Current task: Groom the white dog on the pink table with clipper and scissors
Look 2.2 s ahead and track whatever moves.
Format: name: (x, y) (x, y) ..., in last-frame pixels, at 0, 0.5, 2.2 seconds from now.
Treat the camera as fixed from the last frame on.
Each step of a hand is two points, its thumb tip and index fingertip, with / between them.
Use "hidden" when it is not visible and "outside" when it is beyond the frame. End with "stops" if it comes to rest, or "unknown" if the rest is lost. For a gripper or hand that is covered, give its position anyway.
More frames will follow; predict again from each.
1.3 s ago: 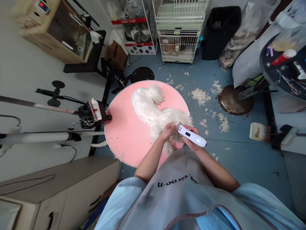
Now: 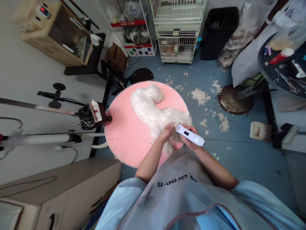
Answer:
white electric clipper: (190, 135) (187, 142) (189, 142)
right hand: (182, 136)/(186, 129) (179, 143)/(184, 134) (180, 141)/(184, 132)

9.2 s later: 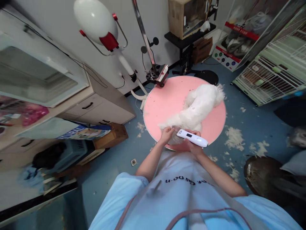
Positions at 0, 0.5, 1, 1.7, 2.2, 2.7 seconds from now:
white electric clipper: (192, 138) (183, 143) (181, 142) (187, 142) (182, 140) (185, 143)
right hand: (184, 138)/(190, 133) (175, 142)/(183, 137) (173, 141)/(181, 136) (178, 139)/(186, 135) (175, 140)/(179, 135) (176, 140)/(184, 138)

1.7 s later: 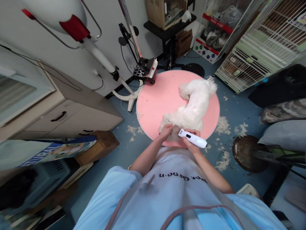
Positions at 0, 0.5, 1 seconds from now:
right hand: (183, 137)/(190, 132) (179, 138)/(183, 132) (181, 139)/(187, 134)

